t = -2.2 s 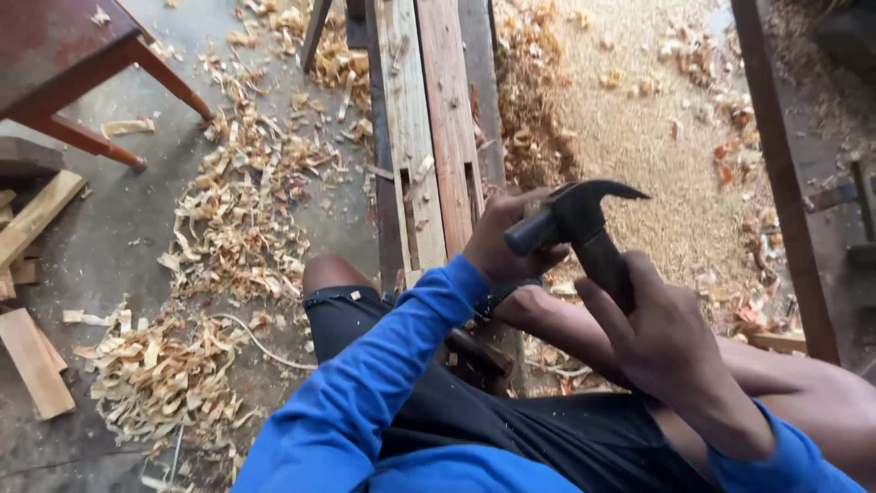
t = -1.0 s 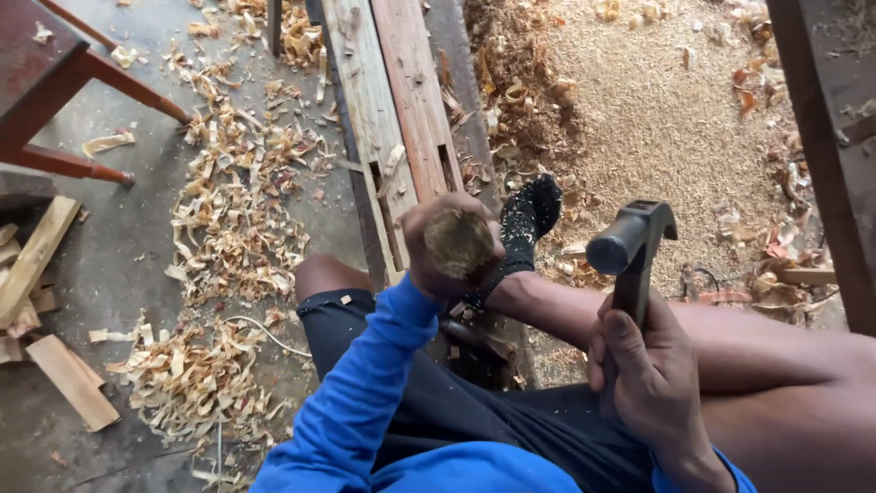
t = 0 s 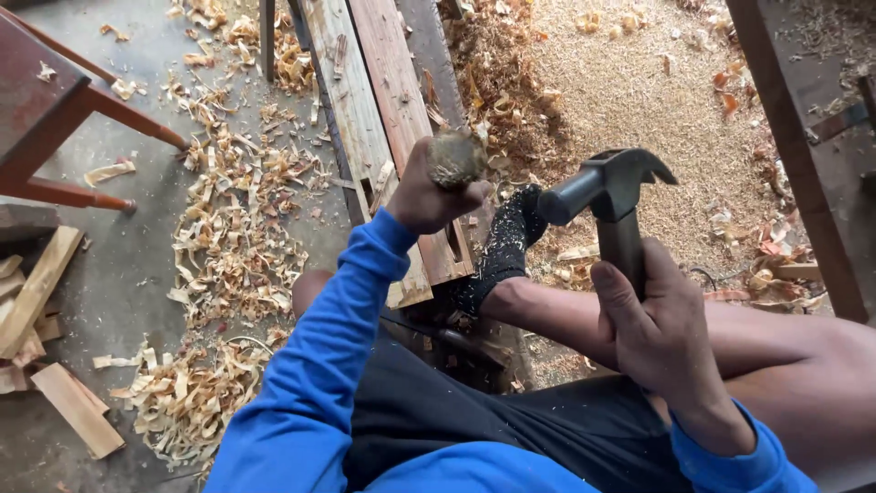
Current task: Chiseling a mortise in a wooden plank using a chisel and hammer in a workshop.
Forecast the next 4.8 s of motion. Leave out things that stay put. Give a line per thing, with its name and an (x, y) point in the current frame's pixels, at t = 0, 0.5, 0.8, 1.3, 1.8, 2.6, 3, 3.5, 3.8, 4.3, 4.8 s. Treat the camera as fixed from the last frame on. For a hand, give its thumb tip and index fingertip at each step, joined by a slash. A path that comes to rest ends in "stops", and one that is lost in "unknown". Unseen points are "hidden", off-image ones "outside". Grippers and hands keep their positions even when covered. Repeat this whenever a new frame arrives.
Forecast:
claw hammer: (619, 226) (602, 213) (673, 154) (514, 170) (580, 239) (575, 183) (498, 129) (563, 236) (560, 255) (586, 141) (538, 134)
wide-blade chisel with wooden handle: (452, 171) (427, 179) (426, 167) (436, 175) (430, 149) (400, 156) (424, 155) (406, 236) (401, 198) (400, 160) (421, 145)
left hand: (491, 189)/(479, 184) (471, 196)/(437, 147) (473, 171)/(456, 152) (482, 183)/(467, 145) (473, 159)/(454, 162) (440, 151)/(431, 145) (462, 161)/(449, 131) (464, 209)/(455, 200) (439, 180)/(429, 175) (442, 160)/(428, 152) (456, 150)/(445, 134)
right hand: (599, 267)/(605, 277) (582, 265)/(595, 269) (618, 235)/(637, 197) (508, 212)/(534, 214) (569, 266)/(568, 286) (550, 245)/(557, 235) (485, 194)/(516, 186) (548, 267)/(548, 276) (549, 287)/(550, 301) (554, 199)/(562, 195) (503, 199)/(524, 169)

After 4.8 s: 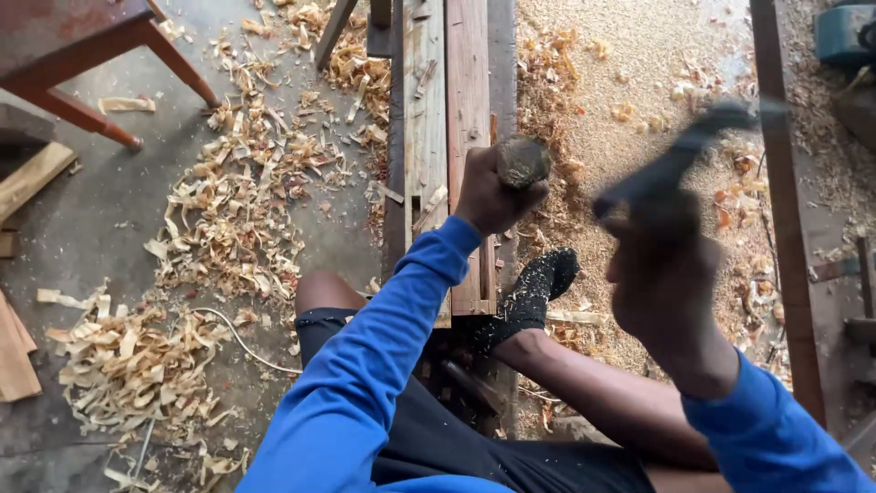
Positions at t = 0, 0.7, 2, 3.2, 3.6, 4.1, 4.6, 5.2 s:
claw hammer: (671, 192) (733, 213) (638, 310) (627, 306) (618, 304) (644, 303) (628, 313) (649, 357)
wide-blade chisel with wooden handle: (516, 171) (503, 187) (588, 158) (606, 174) (667, 180) (672, 121) (515, 108) (488, 123)
narrow chisel with wooden handle: (463, 381) (463, 381) (463, 381) (463, 381) (463, 381) (463, 381) (463, 381) (498, 306)
left hand: (550, 185)/(540, 169) (528, 187)/(517, 189) (549, 176)/(534, 176) (570, 198)/(550, 190) (634, 245)/(639, 212) (582, 143)/(581, 117) (480, 173)/(514, 155) (511, 330)/(510, 305)
right hand: (624, 237)/(637, 218) (703, 272)/(683, 263) (630, 323)/(609, 337) (621, 320)/(597, 333) (615, 312)/(589, 326) (652, 316)/(615, 326) (631, 324)/(599, 335) (648, 369)/(615, 372)

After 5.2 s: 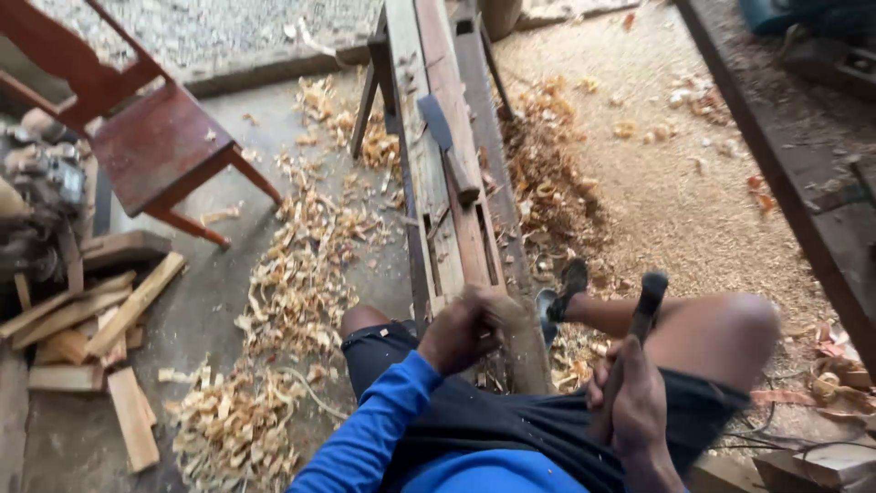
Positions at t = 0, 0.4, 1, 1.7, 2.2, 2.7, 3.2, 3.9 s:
claw hammer: (637, 333) (622, 357) (591, 339) (586, 334) (605, 357) (596, 366) (563, 360) (555, 334)
narrow chisel with wooden handle: (493, 312) (446, 250) (473, 255) (491, 264) (494, 354) (486, 344) (530, 314) (533, 375)
left hand: (500, 327)/(497, 307) (475, 240)/(466, 243) (496, 251)/(484, 237) (516, 256)/(499, 254) (514, 385)/(524, 378) (515, 360)/(502, 352) (553, 406)/(546, 366) (463, 258)/(463, 241)
right hand: (635, 343)/(610, 355) (619, 369)/(601, 385) (588, 347)/(573, 364) (582, 340)/(570, 359) (603, 366)/(585, 381) (586, 384)/(579, 400) (574, 384)/(545, 388) (543, 350)/(520, 354)

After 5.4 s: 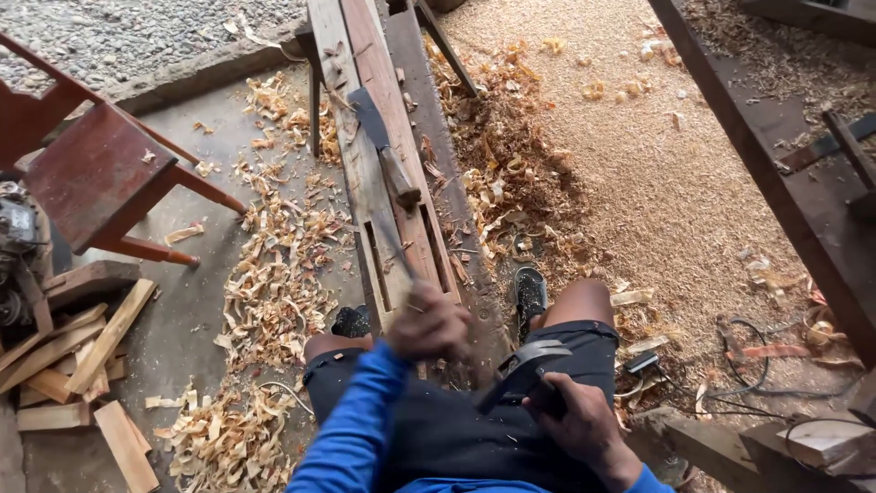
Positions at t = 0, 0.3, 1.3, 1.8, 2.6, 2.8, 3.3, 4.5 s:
claw hammer: (537, 383) (560, 371) (535, 387) (555, 421) (553, 484) (522, 388) (523, 411) (522, 410)
narrow chisel with wooden handle: (418, 294) (413, 329) (469, 341) (473, 345) (471, 341) (465, 333) (469, 337) (471, 339)
left hand: (465, 324)/(457, 328) (444, 347)/(435, 321) (504, 365)/(499, 359) (499, 366)/(499, 355) (496, 353)/(492, 345) (492, 368)/(493, 359) (488, 358)/(491, 348) (498, 353)/(498, 349)
right hand: (527, 404)/(544, 380) (544, 389)/(562, 376) (539, 411)/(549, 392) (541, 439)/(553, 412) (520, 456)/(543, 439) (521, 407)/(530, 384) (516, 420)/(529, 406) (531, 428)/(527, 406)

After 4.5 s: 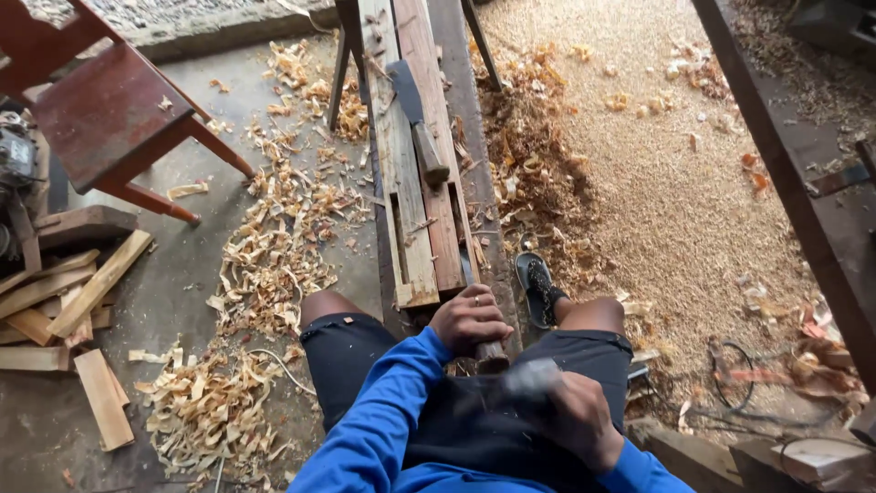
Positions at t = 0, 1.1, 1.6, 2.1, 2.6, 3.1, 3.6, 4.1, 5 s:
claw hammer: (527, 390) (534, 365) (567, 452) (558, 422) (526, 385) (552, 368) (544, 374) (577, 454) (514, 357)
narrow chisel with wooden handle: (480, 318) (432, 160) (478, 316) (482, 318) (479, 312) (476, 305) (479, 307) (484, 308) (476, 297)
left hand: (506, 334)/(507, 330) (462, 151)/(460, 155) (503, 338)/(505, 333) (504, 334)/(506, 330) (501, 328)/(508, 323) (498, 316)/(507, 312) (518, 340)/(508, 313) (504, 333)/(505, 326) (498, 319)/(497, 318)
right hand: (533, 409)/(533, 387) (515, 378)/(540, 368) (524, 457)/(547, 443) (527, 402)/(548, 393) (538, 399)/(535, 375) (539, 381)/(556, 370) (530, 395)/(545, 390) (539, 456)/(554, 416) (526, 371)/(534, 354)

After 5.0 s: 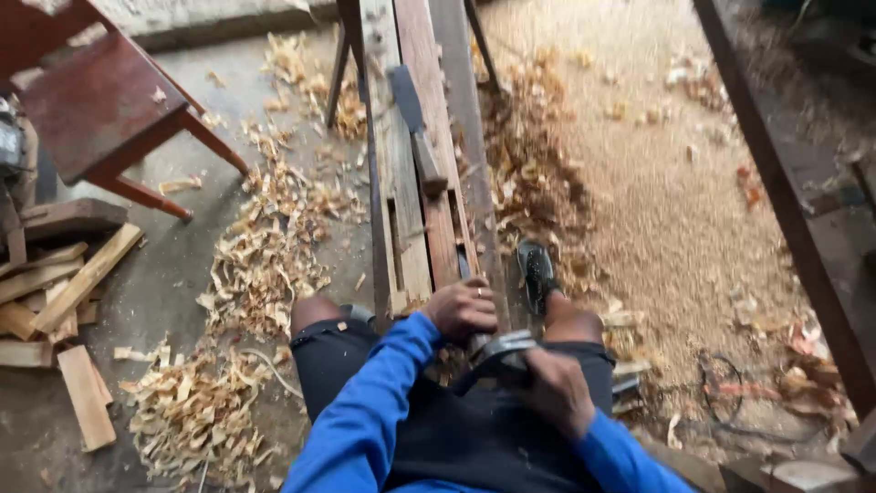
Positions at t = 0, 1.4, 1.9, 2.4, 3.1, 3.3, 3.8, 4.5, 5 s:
claw hammer: (506, 363) (532, 334) (496, 340) (507, 329) (529, 308) (533, 312) (506, 283) (530, 317) (517, 233)
wide-blade chisel with wooden handle: (418, 131) (418, 131) (560, 118) (780, 131) (712, 137) stops
narrow chisel with wooden handle: (472, 301) (511, 363) (477, 342) (488, 343) (509, 347) (508, 357) (493, 348) (407, 167) (422, 157)
left hand: (493, 324)/(492, 323) (488, 320)/(473, 251) (535, 215)/(508, 155) (768, 212)/(759, 158) (440, 219)/(436, 222) (443, 223)/(440, 225) (466, 360)/(487, 325) (433, 160)/(418, 162) (443, 152)/(436, 140)
right hand: (518, 378)/(527, 361) (518, 351)/(505, 341) (481, 365)/(469, 356) (536, 419)/(520, 396) (522, 320)/(501, 315) (520, 327)/(504, 319) (510, 317)/(482, 321) (520, 322)/(512, 343) (494, 241)/(499, 249)

